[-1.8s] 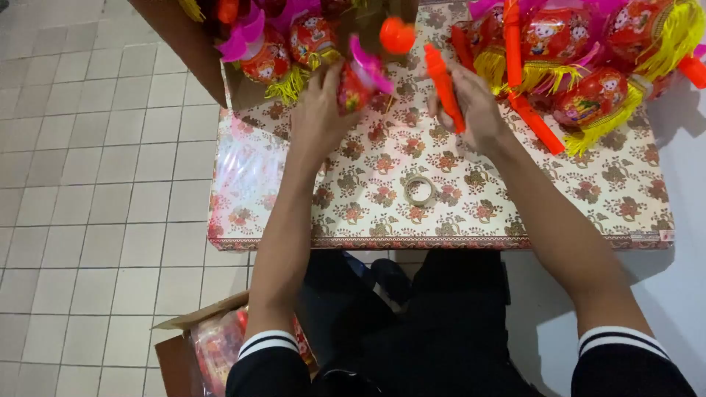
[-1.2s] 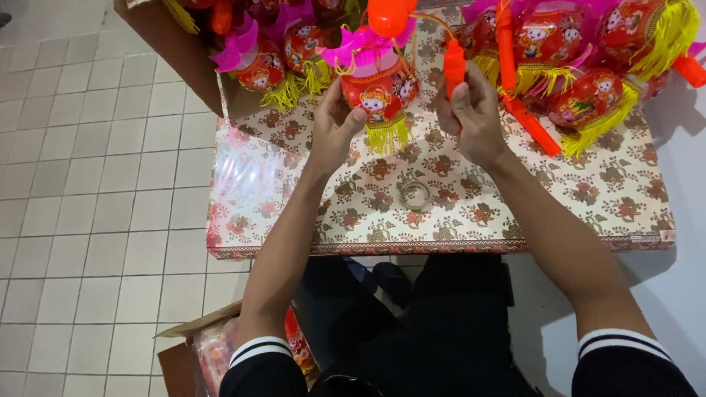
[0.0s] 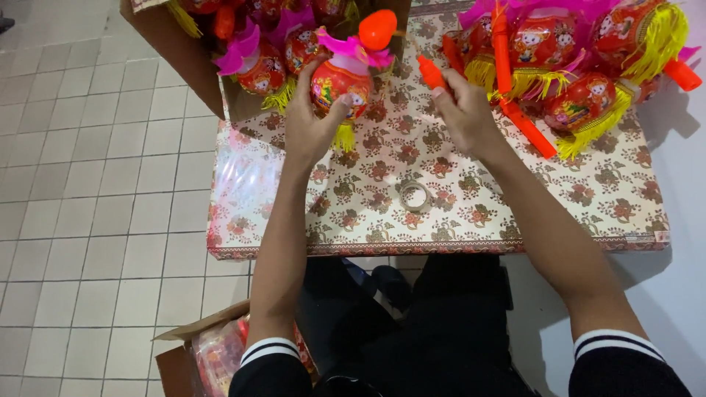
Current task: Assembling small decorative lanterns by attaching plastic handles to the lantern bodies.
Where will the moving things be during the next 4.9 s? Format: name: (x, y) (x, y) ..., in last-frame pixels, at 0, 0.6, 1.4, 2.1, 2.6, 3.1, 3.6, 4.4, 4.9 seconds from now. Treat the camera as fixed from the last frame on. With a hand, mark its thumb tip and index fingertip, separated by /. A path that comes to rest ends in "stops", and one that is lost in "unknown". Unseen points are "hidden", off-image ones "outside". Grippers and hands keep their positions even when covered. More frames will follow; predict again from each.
red lantern with pink roof and yellow fringe: (342, 84) (304, 102) (291, 112) stops
orange plastic lantern handle: (439, 84) (423, 109) (409, 123) (406, 123) (412, 122) (414, 126) (413, 128) (428, 126) (443, 194)
left hand: (347, 94)/(327, 56) (294, 116)/(275, 60) (394, 134)/(393, 120) (387, 136)/(390, 122) (394, 126)/(390, 119) (394, 127)/(392, 118) (393, 120)/(381, 128) (385, 114)/(380, 122) (393, 121)/(386, 124)
right hand: (436, 90)/(430, 96) (421, 110)/(416, 104) (400, 129)/(402, 119) (396, 127)/(398, 114) (405, 134)/(402, 117) (401, 133)/(402, 116) (402, 142)/(403, 120) (410, 130)/(402, 127) (428, 200)/(415, 191)

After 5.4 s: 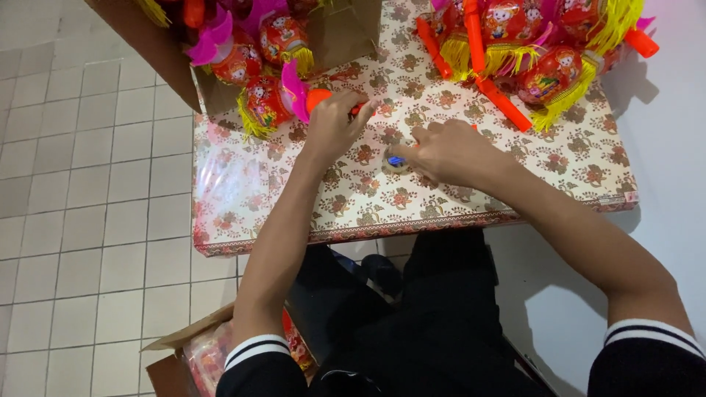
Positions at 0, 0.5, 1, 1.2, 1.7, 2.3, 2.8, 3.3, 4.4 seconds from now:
orange plastic lantern handle: (441, 139) (439, 147) (432, 136) (436, 127) (393, 101) (401, 105) (400, 98) (400, 91) (396, 102)
left hand: (376, 103)/(370, 105) (376, 104)/(369, 106) (374, 105)/(369, 105) (377, 106)/(375, 98) (379, 108)/(375, 94) (381, 113)/(386, 97) (381, 106)/(384, 91) (376, 103)/(377, 86) (384, 106)/(384, 91)
right hand: (412, 165)/(401, 155) (420, 157)/(418, 151) (415, 150)/(397, 151) (427, 134)/(419, 125) (385, 109)/(387, 96) (382, 117)/(387, 102) (403, 91)/(401, 101) (412, 77)/(407, 79) (392, 104)/(396, 104)

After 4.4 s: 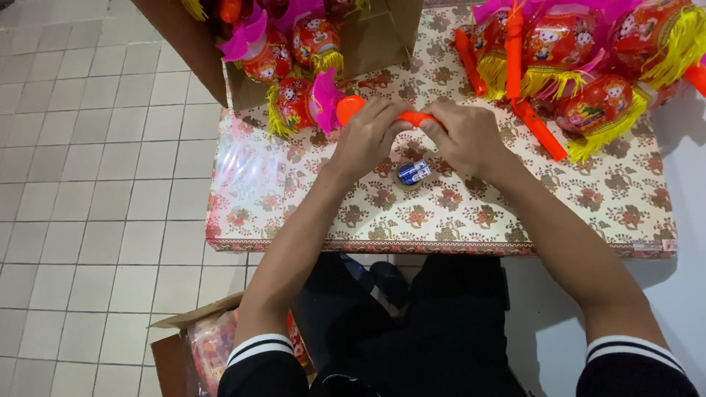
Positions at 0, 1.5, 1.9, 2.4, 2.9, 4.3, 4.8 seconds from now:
red lantern with pink roof and yellow fringe: (301, 103) (388, 102) (390, 91) (376, 78) (370, 76) (370, 74) (379, 79)
orange plastic lantern handle: (424, 119) (433, 89) hidden hidden hidden hidden hidden
left hand: (411, 123)/(413, 107) (381, 95)/(363, 69) (367, 96)/(364, 73) (359, 89)/(355, 75) (344, 91)/(347, 68) (346, 96)/(350, 80) (372, 109)/(371, 79)
right hand: (419, 122)/(424, 121) (445, 102)/(446, 85) (413, 133)/(429, 119) (418, 129)/(423, 119) (423, 129)/(421, 133) (432, 113)/(436, 108) (421, 129)/(418, 124)

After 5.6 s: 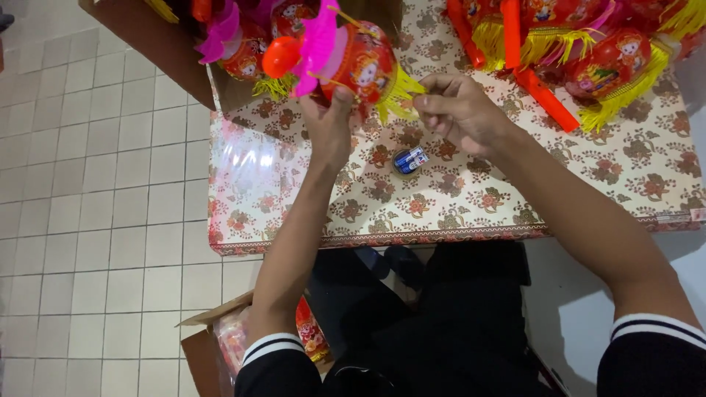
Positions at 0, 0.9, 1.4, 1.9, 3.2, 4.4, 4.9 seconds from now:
red lantern with pink roof and yellow fringe: (354, 64) (371, 94) (367, 147) (342, 148) (644, 120) (689, 91) (682, 122)
orange plastic lantern handle: hidden hidden hidden (420, 118) outside (705, 142) (669, 183)
left hand: (343, 89)/(332, 69) (352, 115)/(361, 98) (335, 143)/(360, 108) (321, 128)/(351, 93) (621, 127)/(583, 73) (639, 125)/(644, 95) (378, 52)/(373, 58)
right hand: (416, 104)/(418, 99) (413, 93)/(416, 75) (404, 98)/(396, 90) (400, 115)/(377, 100) (665, 122)/outside (694, 137)/(691, 106) (489, 102)/(508, 120)

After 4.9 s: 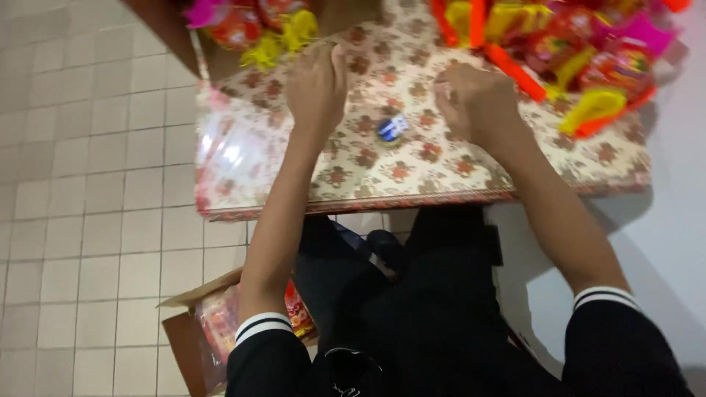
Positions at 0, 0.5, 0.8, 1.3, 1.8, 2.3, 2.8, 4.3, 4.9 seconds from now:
red lantern with pink roof and yellow fringe: (286, 9) (286, 9) (274, 49) (319, 47) (386, 48) (377, 59) (383, 49) stops
orange plastic lantern handle: hidden hidden hidden (291, 90) (328, 105) (329, 104) (347, 113) stops
left hand: (338, 51)/(336, 58) (275, 86)/(254, 63) (286, 91)/(264, 74) (285, 93)/(245, 74) (341, 103)/(327, 104) (324, 103)/(332, 96) (358, 121)/(353, 105) stops
right hand: (438, 86)/(455, 99) (302, 76)/(293, 31) (289, 76)/(271, 34) (333, 43)/(330, 15) (404, 36)/(391, 22) (384, 63)/(385, 28) (363, 121)/(355, 95) (357, 118)/(365, 97) (361, 111)/(369, 98)

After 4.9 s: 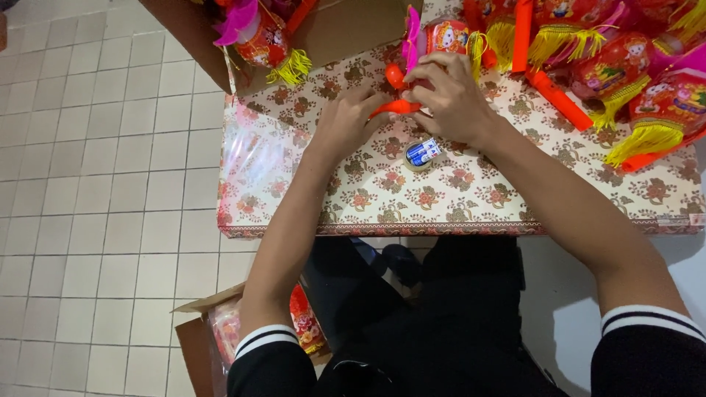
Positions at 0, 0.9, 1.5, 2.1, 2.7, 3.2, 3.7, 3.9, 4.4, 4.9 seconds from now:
blue and white battery: (421, 149) (421, 149) (421, 149) (421, 149) (421, 149) (421, 149) (418, 136) (414, 104) (400, 106) hidden
right hand: (402, 108)/(413, 95) (399, 107)/(407, 95) (398, 114)/(404, 100) (399, 114)/(405, 99) (402, 114)/(398, 91) (420, 120)/(424, 116) (423, 130)/(423, 128) (425, 97)/(422, 90) (407, 115)/(409, 108) (428, 157)/(434, 148)

